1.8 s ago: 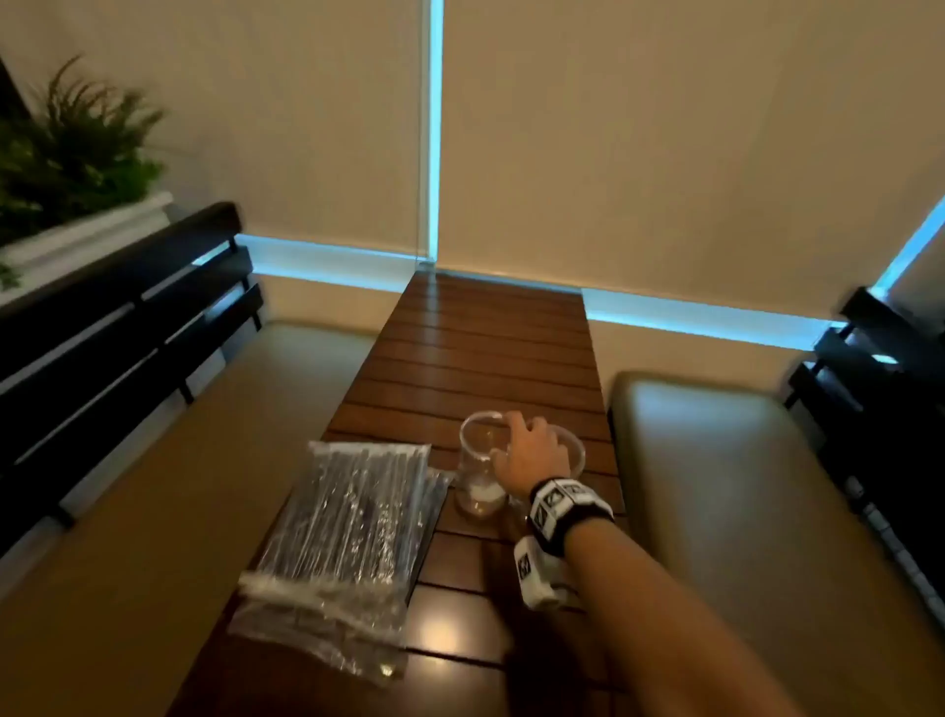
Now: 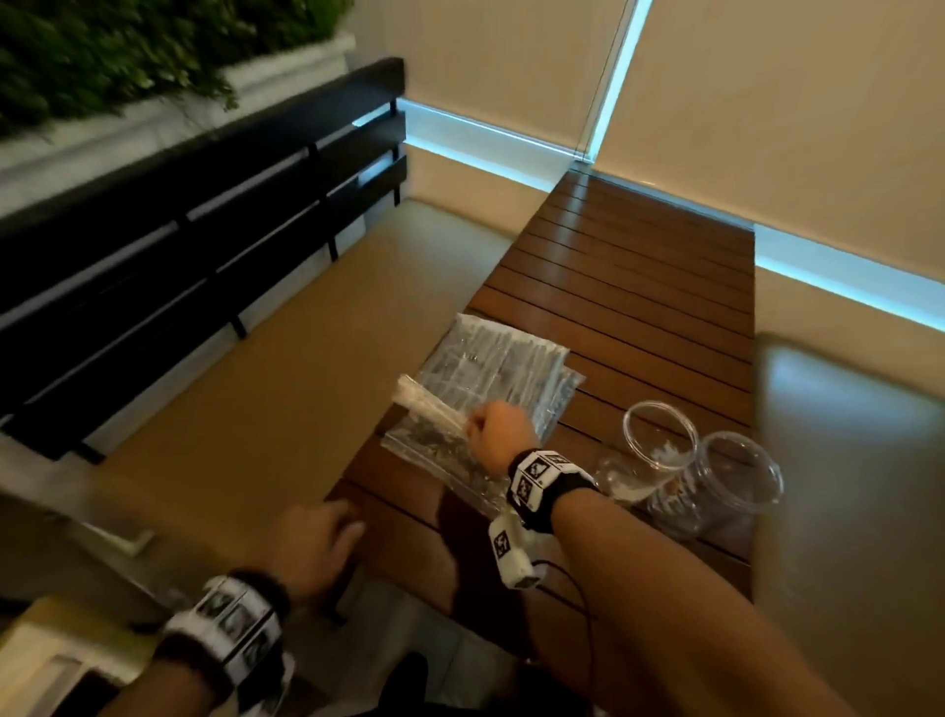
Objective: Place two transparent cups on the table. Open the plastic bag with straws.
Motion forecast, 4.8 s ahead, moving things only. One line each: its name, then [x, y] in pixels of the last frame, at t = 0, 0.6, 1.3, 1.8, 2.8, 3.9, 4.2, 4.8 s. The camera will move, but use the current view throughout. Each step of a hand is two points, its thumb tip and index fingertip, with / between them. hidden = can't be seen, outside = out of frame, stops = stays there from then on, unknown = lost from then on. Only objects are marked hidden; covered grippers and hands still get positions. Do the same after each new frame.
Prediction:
clear plastic bag of straws: [484, 396] [502, 393] [488, 400] [496, 395] [495, 401] [508, 422] [514, 426] [534, 398]
left hand: [363, 524]/[363, 522] [515, 335]/[514, 358] [500, 353]/[505, 356] [501, 325]/[502, 345] [482, 346]/[479, 340] [522, 362]/[526, 351] [526, 358]/[529, 349] [527, 329]/[529, 316]
right hand: [476, 429]/[473, 445] [513, 360]/[522, 361] [517, 360]/[532, 341] [510, 337]/[509, 342] [551, 372]/[540, 369] [515, 411]/[518, 396] [520, 404]/[514, 403] [548, 376]/[549, 354]

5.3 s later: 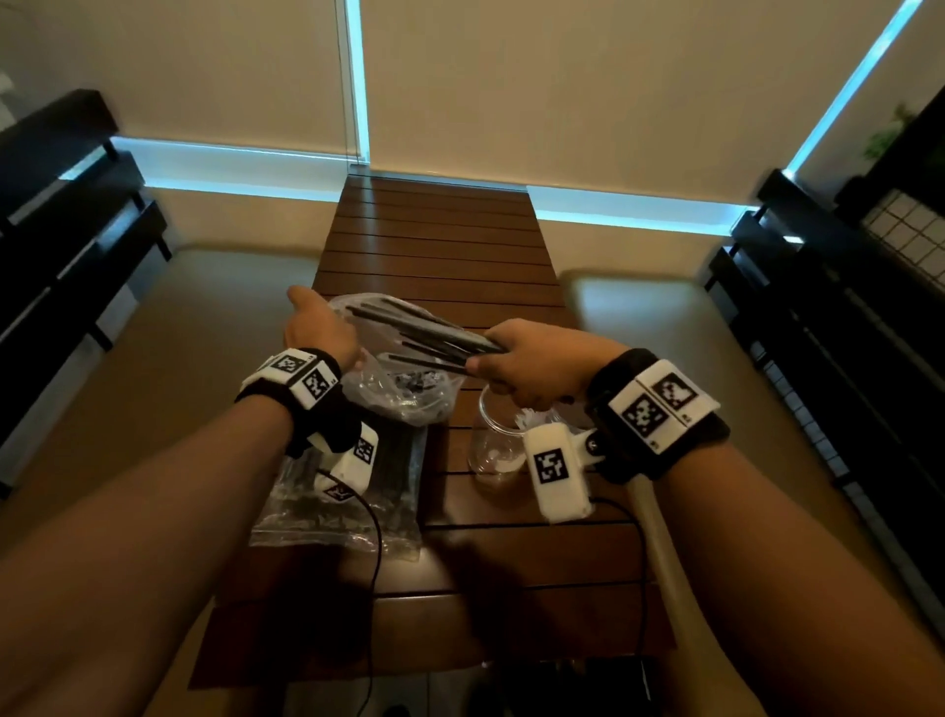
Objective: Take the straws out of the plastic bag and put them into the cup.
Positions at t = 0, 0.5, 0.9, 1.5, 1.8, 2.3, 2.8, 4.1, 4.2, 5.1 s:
clear plastic bag of straws: [394, 370] [404, 453] [417, 446] stops
bunch of wrapped black straws: [447, 343] [477, 346] [460, 302] [450, 310] [432, 307] [445, 278] [481, 276] [637, 303] [631, 323] [574, 328]
left hand: [339, 327]/[312, 304] [378, 442]/[366, 455] [472, 332]/[469, 318] [462, 313]/[449, 324] [443, 321]/[438, 318] [448, 291]/[449, 291] [487, 294]/[482, 290] [517, 433]/[515, 432] [508, 420]/[507, 429] [497, 411]/[498, 419]
right hand: [466, 358]/[474, 376] [501, 372]/[513, 384] [482, 357]/[484, 347] [545, 242]/[532, 229] [474, 233]/[462, 232] [453, 193]/[449, 208] [497, 208]/[490, 247] [638, 217]/[633, 254] [629, 239]/[625, 274] [562, 261]/[559, 291]

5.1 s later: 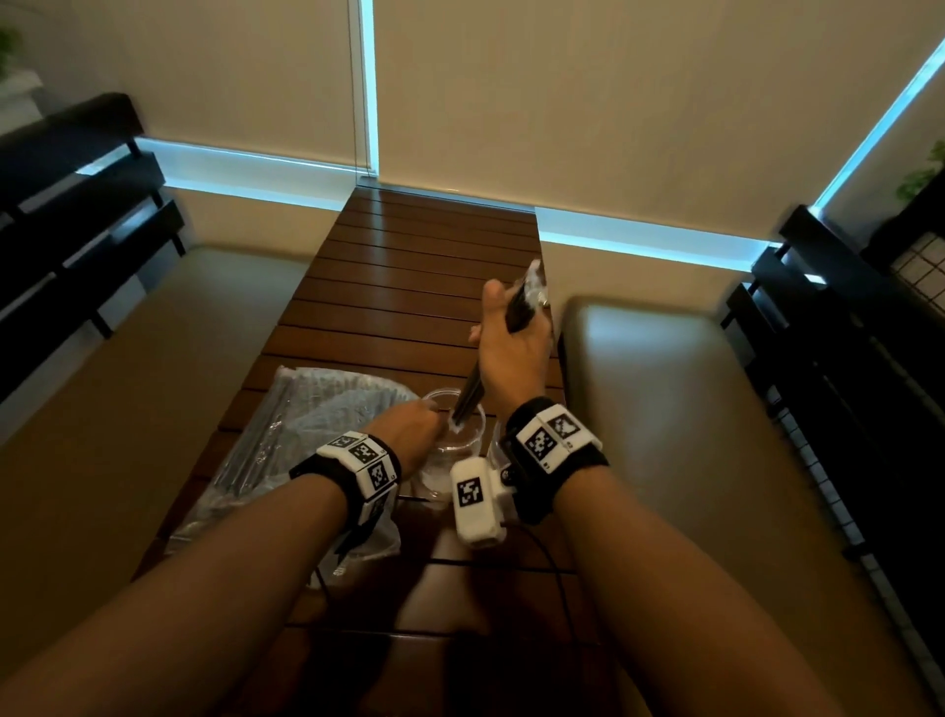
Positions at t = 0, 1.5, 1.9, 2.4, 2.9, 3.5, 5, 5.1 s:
clear plastic bag of straws: [343, 436] [333, 484] [318, 470] [319, 464] [313, 458] [333, 433] [328, 472] [328, 472]
bunch of wrapped black straws: [493, 352] [440, 423] stops
bunch of wrapped black straws: hidden hidden hidden hidden hidden [361, 405] [357, 367] [357, 369]
left hand: [435, 436]/[437, 444] [331, 533]/[340, 439] [297, 443]/[315, 446] [308, 451]/[332, 443] [299, 422]/[312, 409] [284, 380]/[287, 386] [397, 373]/[382, 362] [405, 370]/[389, 362]
right hand: [492, 278]/[487, 311] [345, 434]/[367, 450] [325, 480]/[316, 488] [336, 490]/[341, 486] [334, 458]/[339, 453] [404, 411]/[441, 417] [431, 253]/[400, 285] [408, 263]/[391, 293]

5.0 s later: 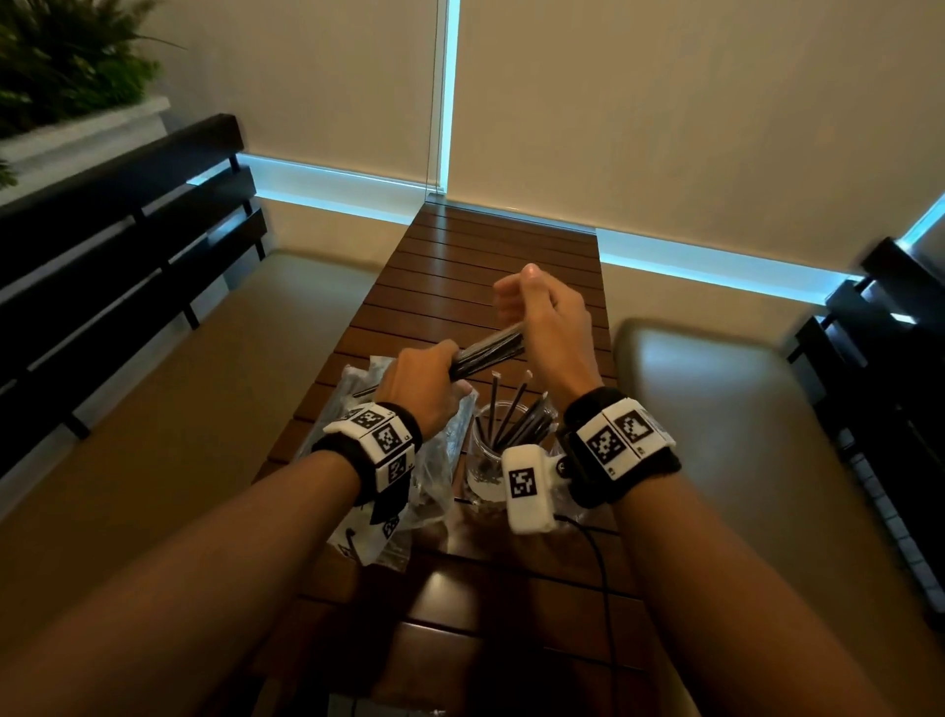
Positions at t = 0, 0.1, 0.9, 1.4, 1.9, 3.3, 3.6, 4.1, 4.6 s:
clear plastic bag of straws: [421, 458] [421, 458] [421, 458] [421, 458] [421, 458] [404, 439] [380, 442] stops
bunch of wrapped black straws: [464, 362] [464, 364] [526, 331] [530, 405] [514, 406] stops
left hand: [474, 376]/[460, 364] [481, 374]/[468, 365] [463, 410]/[462, 388] [482, 460]/[488, 451] [480, 443]/[483, 440] [376, 425]/[393, 405] [392, 401]/[404, 398] [401, 410]/[418, 403] [389, 408]/[406, 397]
right hand: [523, 265]/[492, 293] [502, 273]/[482, 300] [541, 264]/[540, 293] [517, 355]/[533, 382] [506, 349]/[513, 332] [459, 413]/[444, 418] [408, 442]/[409, 452] [398, 478]/[392, 470] [402, 453]/[401, 453]

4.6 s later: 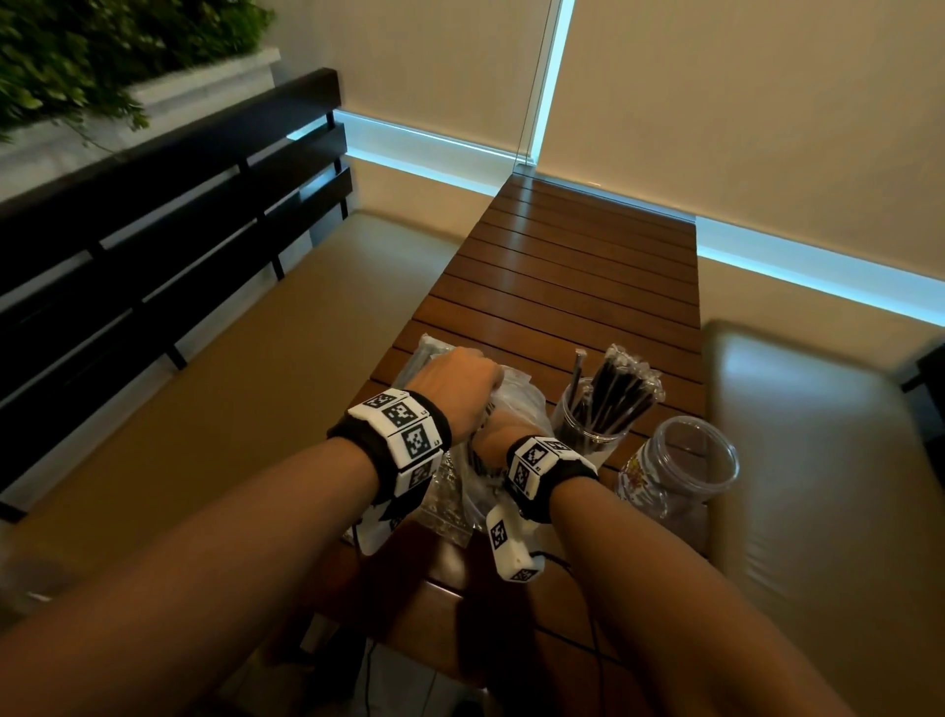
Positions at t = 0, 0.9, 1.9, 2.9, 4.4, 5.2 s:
clear plastic bag of straws: [484, 429] [538, 416] [630, 439] [630, 439] [630, 439] [521, 415]
bunch of wrapped black straws: hidden [570, 300] [573, 347] [715, 317] hidden [598, 414]
left hand: [480, 386]/[496, 378] [508, 379]/[506, 341] [568, 366]/[556, 355] [566, 443]/[586, 392] [555, 435]/[550, 433] [483, 376]/[489, 384]
right hand: [479, 431]/[478, 432] [572, 343]/[585, 356] [673, 249]/[621, 263] [739, 257]/[729, 287] [572, 380]/[565, 355] [465, 424]/[471, 417]

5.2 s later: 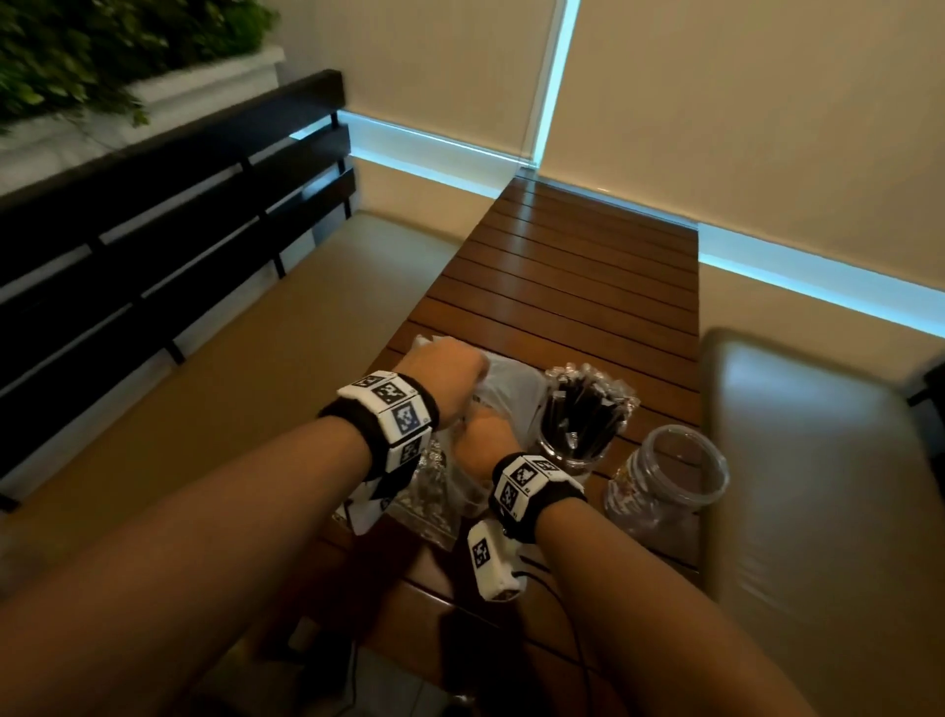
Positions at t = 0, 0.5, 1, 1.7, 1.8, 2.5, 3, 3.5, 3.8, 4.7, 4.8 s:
clear plastic bag of straws: [470, 421] [456, 428] [454, 426] [494, 419] [495, 415] [520, 460] stops
bunch of wrapped black straws: hidden hidden hidden [552, 386] [560, 385] [531, 268] [558, 339] [558, 344] [589, 329] [580, 407] [580, 407]
left hand: [467, 379]/[473, 387] [475, 402]/[491, 403] [463, 378]/[472, 380] [445, 357]/[449, 369] [442, 361]/[445, 372] [564, 288]/[575, 325] [556, 349]/[538, 351] [589, 354]/[558, 364] [595, 339]/[592, 341] [541, 443]/[541, 440] [545, 441]/[544, 440]
right hand: [451, 427]/[459, 420] [462, 468]/[433, 450] [454, 430]/[460, 424] [575, 400]/[586, 414] [584, 400]/[601, 422] [526, 357]/[524, 325] [679, 236]/[634, 233] [647, 248]/[606, 242] [578, 290]/[595, 291] [587, 360]/[645, 320] [596, 337]/[642, 295]

